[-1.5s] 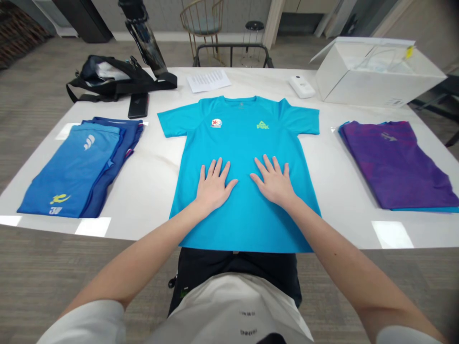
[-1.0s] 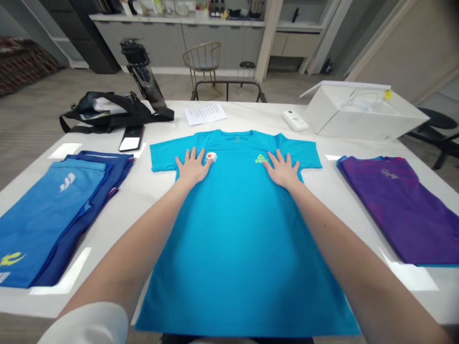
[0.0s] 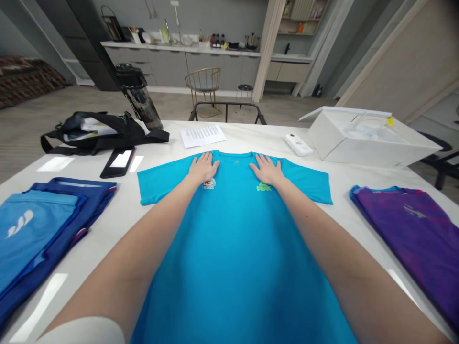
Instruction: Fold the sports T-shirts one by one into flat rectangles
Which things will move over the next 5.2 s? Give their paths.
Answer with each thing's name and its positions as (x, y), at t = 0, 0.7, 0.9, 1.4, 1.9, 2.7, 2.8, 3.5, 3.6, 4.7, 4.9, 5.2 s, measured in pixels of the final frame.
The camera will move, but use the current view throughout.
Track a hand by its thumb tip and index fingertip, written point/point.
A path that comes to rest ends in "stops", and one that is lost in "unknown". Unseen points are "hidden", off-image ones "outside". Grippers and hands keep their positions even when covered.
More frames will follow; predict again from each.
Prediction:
turquoise sports T-shirt: (237, 234) (242, 226) (241, 228) (251, 228) (217, 245) (220, 230) (225, 227) (222, 223) (222, 223) (213, 247) (216, 259) (215, 264)
left hand: (219, 161)/(212, 154) (254, 154)/(257, 148) (265, 153)/(267, 151) (261, 142)/(262, 143) (215, 155)/(217, 167) (224, 153)/(222, 153) unknown
right hand: (250, 163)/(255, 155) (309, 167)/(308, 163) (326, 174)/(325, 173) (317, 158)/(324, 162) (236, 159)/(232, 154) (255, 135)/(253, 138) (256, 143)/(252, 145) (250, 141)/(252, 142) (249, 142)/(250, 142) outside outside outside

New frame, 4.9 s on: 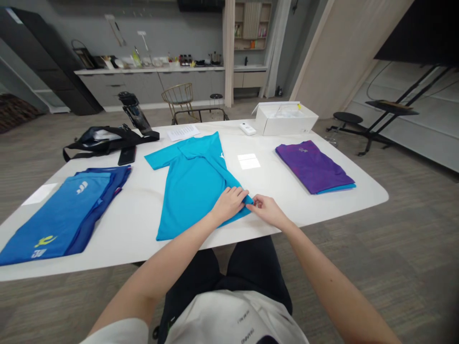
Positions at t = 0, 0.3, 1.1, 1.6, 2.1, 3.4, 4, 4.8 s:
turquoise sports T-shirt: (199, 186) (198, 186) (197, 187) (195, 185) (199, 190) (208, 185) stops
left hand: (244, 201)/(247, 194) (239, 200)/(243, 198) (215, 232)/(217, 229) (210, 228)/(215, 220) (156, 157)/(159, 155) (197, 138)/(197, 136) (190, 135)/(190, 135) (189, 193)/(185, 192)
right hand: (247, 206)/(253, 207) (248, 209)/(250, 208) (243, 224)/(237, 223) (231, 211)/(231, 212) (191, 156)/(189, 157) (214, 136)/(216, 143) (220, 133)/(219, 130) (192, 184)/(185, 182)

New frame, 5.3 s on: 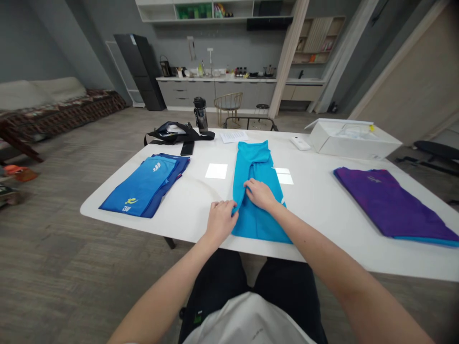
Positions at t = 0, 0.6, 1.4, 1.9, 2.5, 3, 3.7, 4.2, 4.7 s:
turquoise sports T-shirt: (257, 191) (264, 192) (267, 189) (263, 189) (263, 191) (259, 188) (259, 185) (260, 189) (260, 189)
left hand: (236, 210)/(237, 208) (249, 230)/(253, 226) (255, 240)/(255, 237) (243, 222)/(238, 228) (243, 177)/(242, 178) (246, 149)/(245, 148) (253, 161)/(255, 156) (251, 195)/(255, 188) (243, 238)/(255, 237)
right hand: (246, 192)/(243, 189) (264, 226)/(258, 221) (274, 231)/(273, 234) (256, 189)/(260, 194) (267, 166)/(268, 169) (266, 152)/(266, 153) (259, 156)/(258, 154) (261, 188)/(255, 182) (281, 239)/(270, 233)

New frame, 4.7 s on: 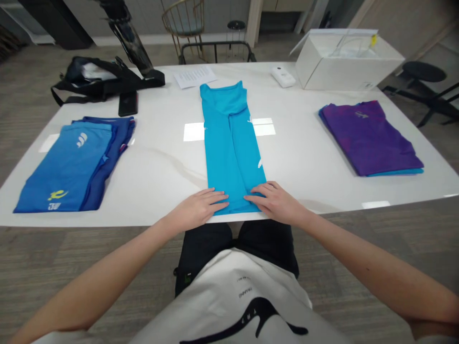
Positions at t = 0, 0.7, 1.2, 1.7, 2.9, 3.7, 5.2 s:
turquoise sports T-shirt: (231, 148) (232, 141) (228, 114) (228, 115) (227, 109) (226, 107) (238, 171)
left hand: (216, 209)/(229, 204) (214, 178)/(223, 174) (214, 75)/(212, 79) (207, 79)/(203, 69) (223, 106)/(222, 101) (217, 137)/(217, 129) (211, 173)/(214, 168)
right hand: (258, 201)/(246, 197) (272, 169)/(261, 170) (238, 76)/(239, 84) (240, 74)/(243, 75) (234, 106)/(234, 98) (244, 136)/(241, 127) (269, 174)/(267, 174)

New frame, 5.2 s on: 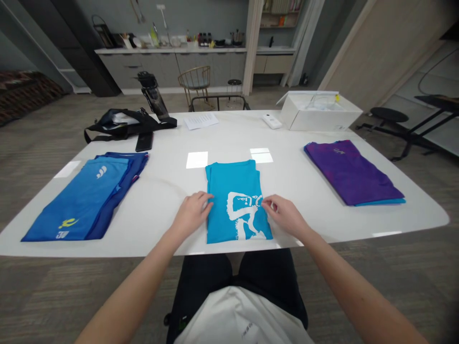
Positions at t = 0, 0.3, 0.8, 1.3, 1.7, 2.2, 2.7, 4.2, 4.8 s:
turquoise sports T-shirt: (236, 201) (238, 203) (237, 200) (354, 180) outside (402, 200) (350, 182) hidden hidden
blue marathon T-shirt: (82, 198) (82, 198) (82, 198) (82, 198) hidden hidden hidden (95, 196) (93, 198)
left hand: (212, 202)/(214, 198) (216, 173)/(211, 164) (219, 169)/(218, 167) (328, 142)/(325, 138) outside/(440, 166) (374, 168)/(366, 163) (338, 163)/(338, 154) (105, 195)/(109, 192) (86, 189)/(93, 191)
right hand: (263, 203)/(262, 203) (248, 172)/(255, 165) (252, 168)/(252, 166) (419, 169)/(415, 169) outside (433, 157)/(426, 154) (344, 153)/(346, 146) (127, 191)/(126, 191) (104, 182)/(101, 181)

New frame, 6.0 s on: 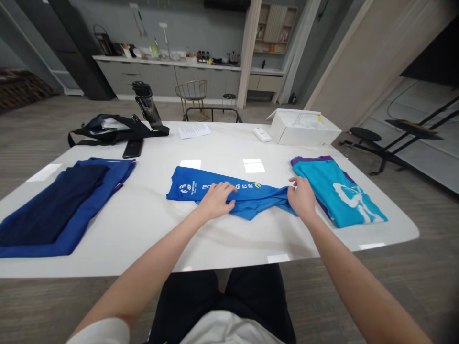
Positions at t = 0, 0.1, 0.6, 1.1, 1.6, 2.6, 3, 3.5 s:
blue marathon T-shirt: (233, 194) (234, 194) (231, 188) (243, 192) (232, 193) (222, 190) (221, 193) (223, 185)
left hand: (233, 200)/(237, 193) (218, 202)/(222, 195) (207, 152)/(210, 153) (235, 174)/(229, 170) (191, 169)/(193, 167) (179, 167)/(176, 163) (193, 162)/(193, 160) (175, 159)/(174, 161)
right hand: (289, 186)/(286, 181) (268, 190)/(264, 185) (237, 162)/(235, 163) (237, 168)/(235, 168) (236, 188)/(238, 191) (237, 162)/(240, 162) (207, 165)/(205, 163) (274, 157)/(274, 157)

